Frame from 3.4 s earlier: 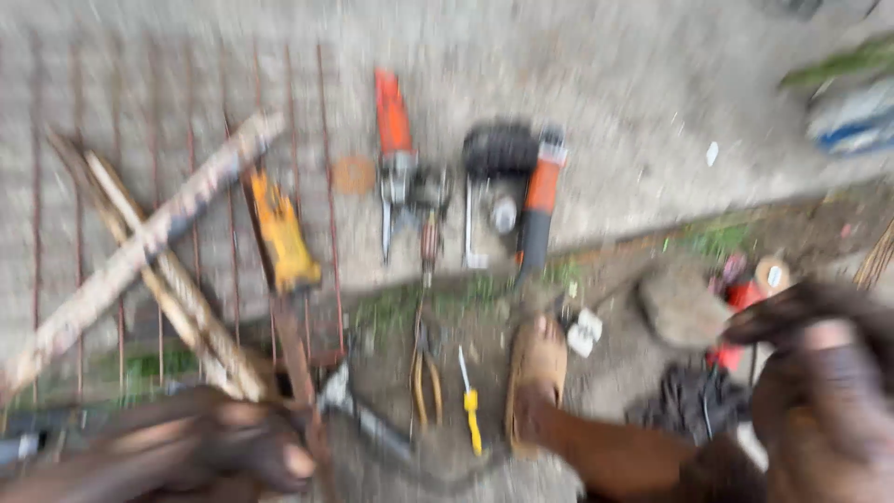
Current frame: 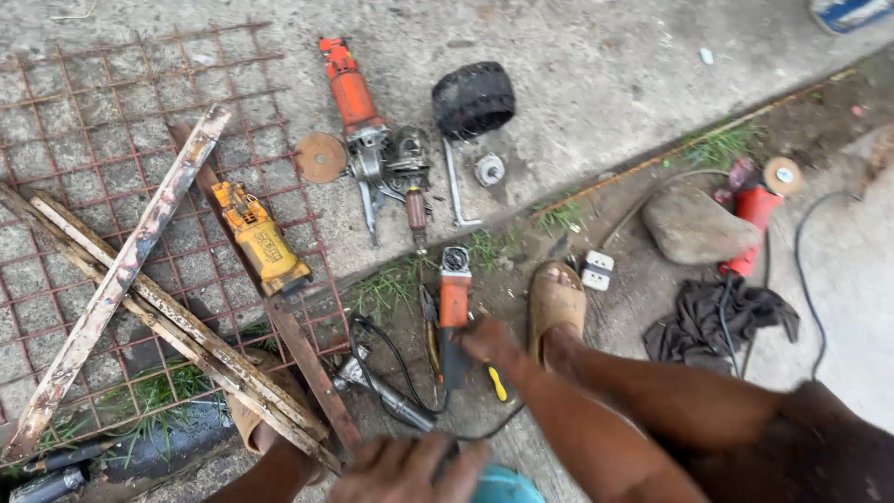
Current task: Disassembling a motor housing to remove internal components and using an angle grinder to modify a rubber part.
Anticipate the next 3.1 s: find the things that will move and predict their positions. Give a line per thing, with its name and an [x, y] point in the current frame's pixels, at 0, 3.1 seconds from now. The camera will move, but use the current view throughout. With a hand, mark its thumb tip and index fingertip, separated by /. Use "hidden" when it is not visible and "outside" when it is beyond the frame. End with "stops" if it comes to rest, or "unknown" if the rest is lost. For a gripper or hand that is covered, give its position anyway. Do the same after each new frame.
orange and grey angle grinder body: [454, 316] [562, 317]
left hand: [493, 479]/[477, 438] [564, 344]/[553, 325]
right hand: [455, 336]/[465, 341] [769, 389]/[747, 373]

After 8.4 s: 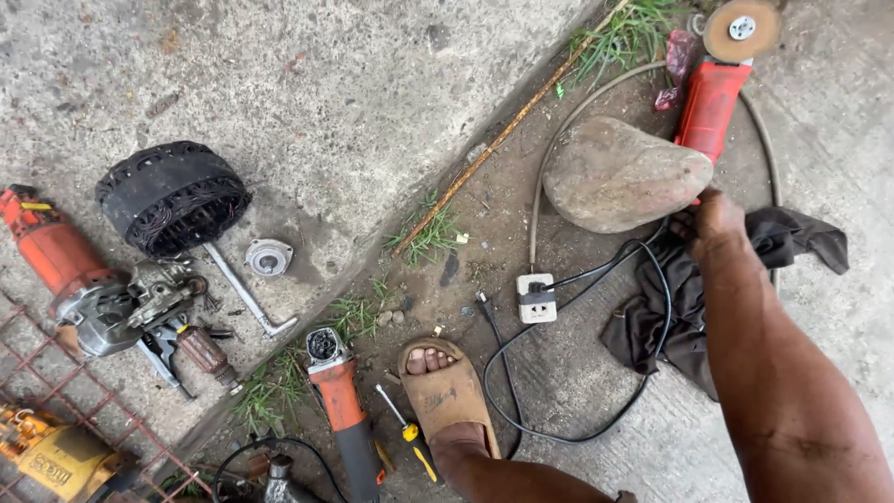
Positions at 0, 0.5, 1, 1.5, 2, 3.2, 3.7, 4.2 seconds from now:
red angle grinder with disc: [712, 101] [726, 97] outside hidden hidden hidden outside outside
round silver bearing cap: [268, 257] [268, 257] [268, 257] [268, 257] [268, 257] [176, 391] [128, 433] outside
right hand: [697, 189]/[689, 185] [722, 131]/[720, 145] outside/[870, 276] unknown

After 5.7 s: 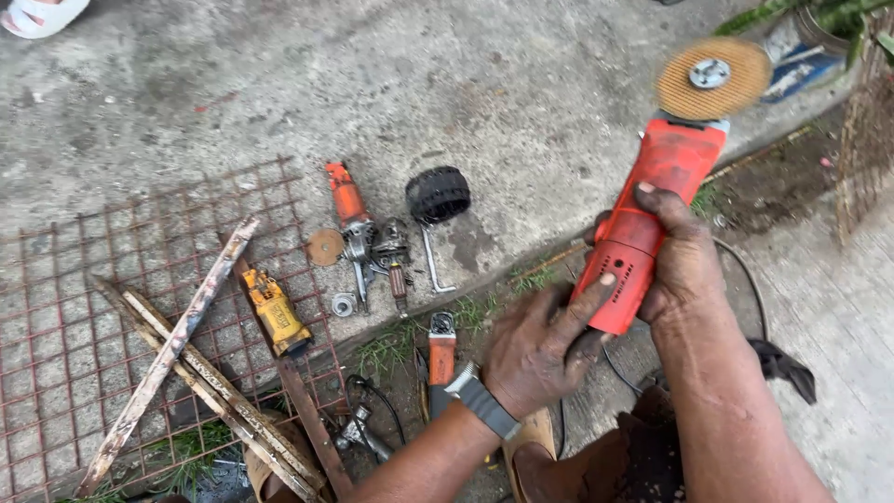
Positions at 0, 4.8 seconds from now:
right hand: [633, 191]/[626, 199] [588, 379]/[588, 386]

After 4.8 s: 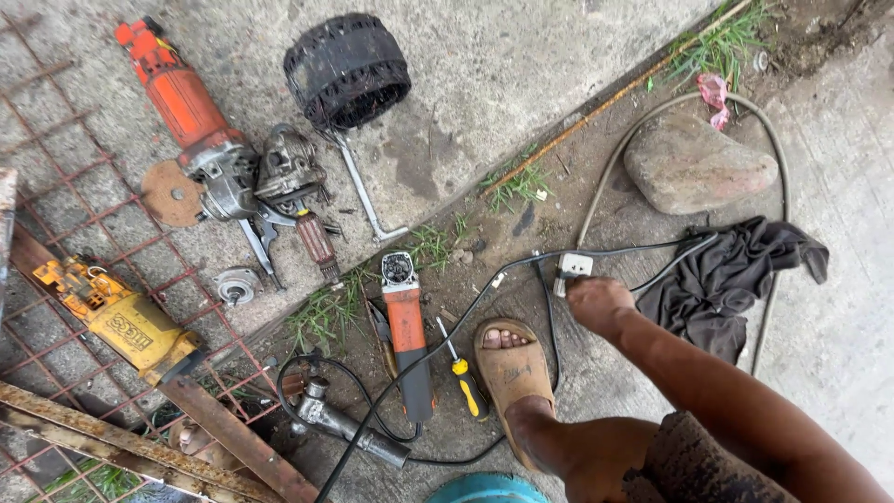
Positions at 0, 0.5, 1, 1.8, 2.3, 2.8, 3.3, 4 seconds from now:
red angle grinder with disc: hidden hidden [98, 424] [467, 405] [541, 370] [578, 383] [734, 272] [592, 195]
right hand: [586, 305]/[584, 309] [573, 302]/[574, 302] [537, 261]/[543, 224] [419, 326]/[437, 307] [482, 309]/[503, 296] [520, 297]/[545, 290] [715, 187]/[726, 176] [573, 189]/[576, 181]

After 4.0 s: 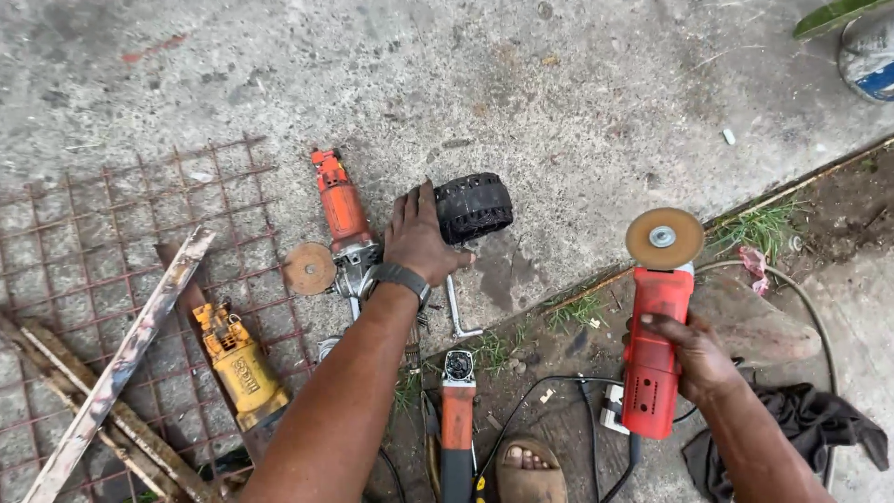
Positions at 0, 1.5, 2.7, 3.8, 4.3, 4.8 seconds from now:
red angle grinder with disc: [657, 328] [635, 353] [617, 348] [614, 343] [612, 339] [611, 335]
black ribbed ring-shaped part: [471, 207] [501, 275] stops
left hand: [472, 259]/[423, 184] [495, 322]/[471, 269] [504, 324]/[478, 266] stops
right hand: [641, 320]/[641, 314] [604, 373]/[639, 330] [590, 371]/[624, 323] [585, 366]/[619, 319] [585, 363]/[619, 318] [584, 358]/[619, 313]

